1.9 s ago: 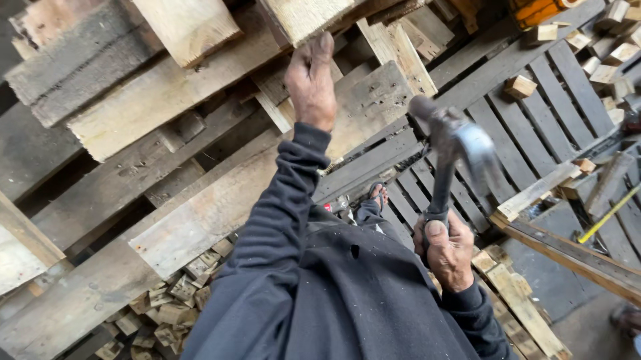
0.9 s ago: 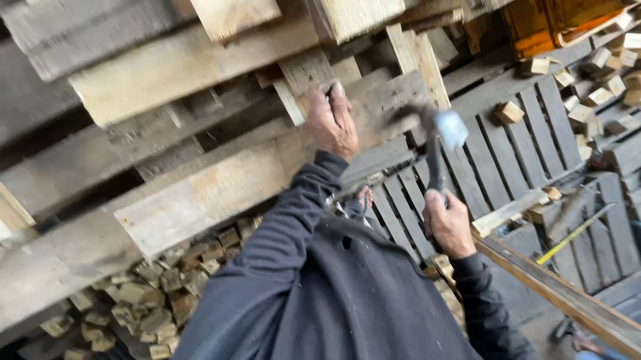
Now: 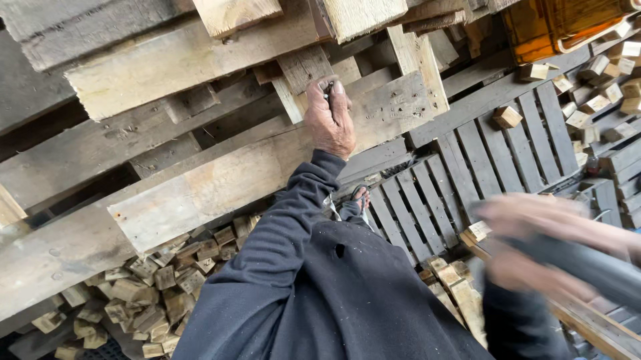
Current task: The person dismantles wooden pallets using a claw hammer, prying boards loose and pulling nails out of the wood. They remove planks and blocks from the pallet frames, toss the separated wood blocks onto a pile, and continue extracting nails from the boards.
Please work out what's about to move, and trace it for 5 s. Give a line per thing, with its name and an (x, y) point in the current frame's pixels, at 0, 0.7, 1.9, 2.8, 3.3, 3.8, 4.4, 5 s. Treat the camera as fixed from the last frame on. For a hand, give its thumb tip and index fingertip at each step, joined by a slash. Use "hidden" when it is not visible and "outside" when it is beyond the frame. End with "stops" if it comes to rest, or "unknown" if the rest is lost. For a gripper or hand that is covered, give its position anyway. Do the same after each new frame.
claw hammer with dark wrapped handle: (591, 268) (411, 179) (160, 62) stops
handful of dark nails: (329, 91) hidden hidden hidden hidden hidden hidden (225, 161)
left hand: (338, 82)/(338, 80) (251, 121)/(261, 133) (280, 198)/(234, 138) (279, 197)/(244, 140) (279, 193)/(244, 140) (274, 191)/(243, 137) (280, 183)/(246, 128) (217, 150)/(221, 142)
right hand: (526, 255)/(507, 226) (411, 221)/(410, 225) (325, 189)/(318, 206) (317, 155)/(272, 163) (311, 165)/(274, 168) (320, 159)/(274, 157) (319, 155)/(276, 167) (243, 124)/(257, 129)

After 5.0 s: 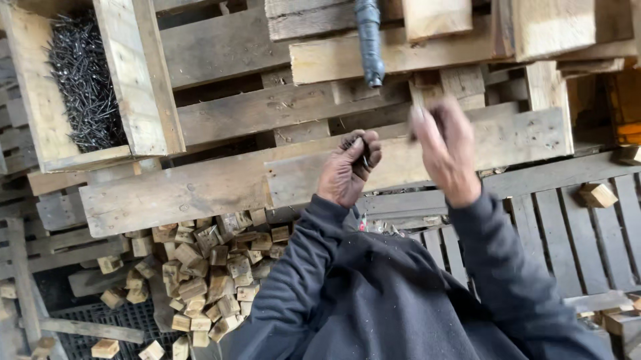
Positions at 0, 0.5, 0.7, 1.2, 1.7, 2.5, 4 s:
claw hammer with dark wrapped handle: (368, 25) (412, 65) (432, 83) (471, 222) (481, 226) (486, 205) (478, 191)
handful of dark nails: (359, 150) (353, 157) (362, 158) (404, 156) (413, 166) (386, 134) (374, 129)
left hand: (356, 139)/(361, 133) (355, 144)/(363, 144) (366, 148)/(369, 153) (427, 158)/(422, 152) (428, 174)/(423, 166) (389, 126)/(391, 117) (380, 119)/(381, 117)

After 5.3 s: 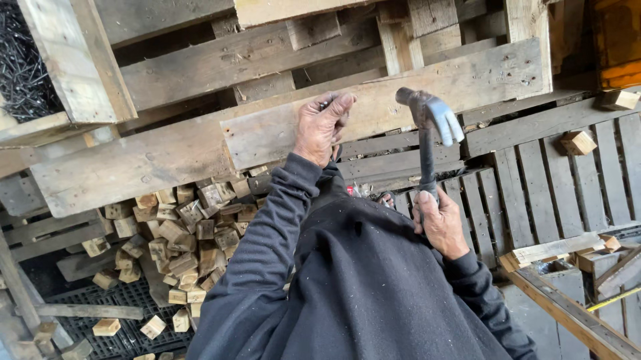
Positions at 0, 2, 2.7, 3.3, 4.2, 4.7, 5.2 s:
claw hammer with dark wrapped handle: (427, 152) (422, 146) (622, 146) (528, 138) (436, 115) (400, 134) outside
handful of dark nails: (325, 104) (313, 86) (313, 85) (307, 84) (256, 143) (232, 171) (246, 156)
left hand: (344, 99)/(351, 102) (318, 76)/(322, 69) (314, 74)/(315, 66) (313, 74)/(312, 67) (338, 177)/(350, 169) (218, 160)/(219, 150) (235, 144)/(248, 147)
right hand: (420, 191)/(416, 201) (435, 180)/(437, 186) (565, 182)/(533, 191) (473, 196)/(466, 183) (441, 170)/(441, 173) (408, 174)/(413, 178) outside

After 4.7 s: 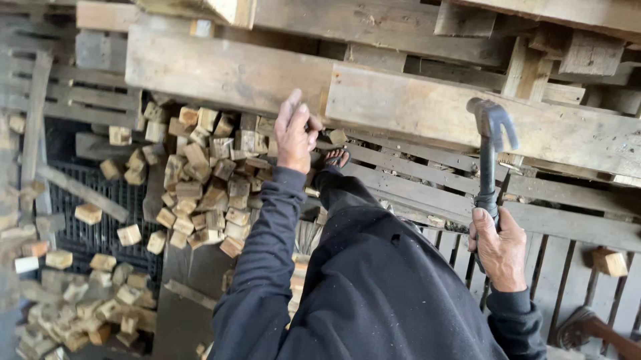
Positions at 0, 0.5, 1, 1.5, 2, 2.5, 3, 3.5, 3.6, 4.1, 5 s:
claw hammer with dark wrapped handle: (487, 168) outside (517, 65) stops
handful of dark nails: (309, 127) (321, 122) (310, 102) hidden hidden hidden hidden (308, 109) (315, 112) (318, 120) (315, 120)
left hand: (303, 110)/(308, 101) (317, 106)/(325, 115) (332, 100)/(324, 83) (332, 139)/(336, 60) (327, 136)/(333, 70) (333, 134)/(335, 63) (329, 135)/(333, 68) (334, 110)/(322, 106) (335, 112)/(330, 117) (333, 108)/(332, 109) (330, 111)/(336, 119)
right hand: (476, 209)/(474, 215) (538, 17)/outside (358, 162)/(383, 134) (358, 139)/(349, 121) (351, 136)/(356, 120) (348, 132)/(361, 106) (353, 133)/(361, 117) (354, 132)/(357, 109) (354, 131)/(362, 114) (358, 129)/(361, 112) (361, 133)/(356, 113)

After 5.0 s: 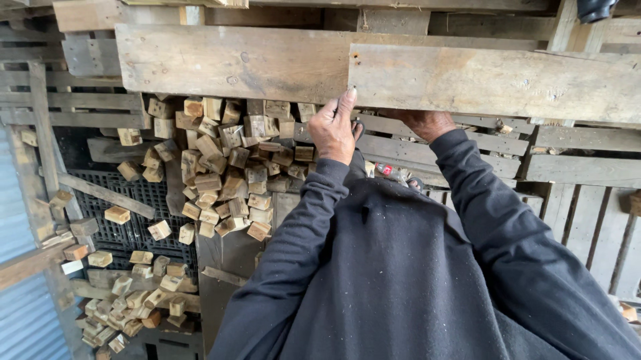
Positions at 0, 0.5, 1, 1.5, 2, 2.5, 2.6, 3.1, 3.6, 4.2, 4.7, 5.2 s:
claw hammer with dark wrapped handle: (595, 9) (595, 9) outside (439, 138) (433, 132) (427, 133) (428, 136) (427, 138) (430, 141) (459, 142) (447, 126) (443, 125)
handful of dark nails: (334, 103) (332, 102) (338, 101) (332, 100) (328, 119) (334, 130) (338, 125) (347, 79) (363, 90) hidden hidden (331, 56)
left hand: (351, 91)/(356, 98) (353, 91)/(348, 104) (360, 93)/(350, 114) (357, 92)/(347, 112) (322, 90)/(339, 99) (324, 103)/(341, 96) (328, 100)/(342, 98) (366, 75)/(368, 75) (375, 85)/(372, 72) (376, 88)/(376, 74) (375, 85)/(378, 71) (327, 39)/(341, 48)
right hand: (385, 110)/(377, 87) (452, 122)/(462, 99) outside (432, 175)/(446, 173) (426, 161)/(437, 163) (420, 164)/(426, 166) (419, 165)/(427, 172) (422, 181)/(434, 176) (433, 180)/(444, 189) (441, 184)/(446, 185) (447, 171)/(452, 183) (441, 165)/(450, 172)

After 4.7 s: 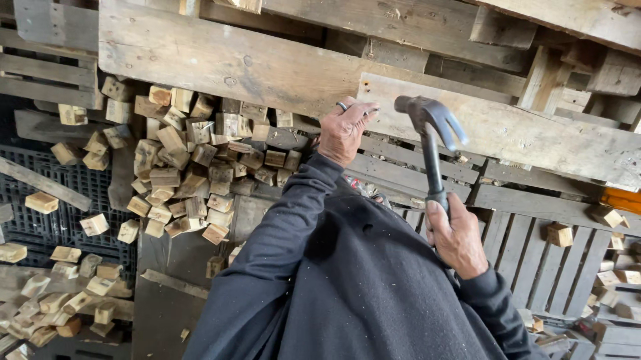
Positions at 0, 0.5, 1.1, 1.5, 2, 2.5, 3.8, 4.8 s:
claw hammer with dark wrapped handle: (432, 162) (425, 159) (444, 145) (570, 238) (596, 243) (634, 264) (437, 122) (458, 160)
left hand: (374, 116)/(380, 104) (333, 65)/(343, 74) (336, 72)/(340, 79) (334, 68)/(337, 75) (330, 68)/(333, 75) (325, 69)/(332, 75) (320, 64)/(329, 68) (352, 64)/(351, 68)
right hand: (430, 203)/(431, 213) (422, 195)/(427, 201) (457, 179)/(458, 181) (497, 236)/(469, 198) (504, 207)/(497, 188) (598, 247)/(565, 215) (449, 166)/(449, 167) (454, 207)/(449, 202)

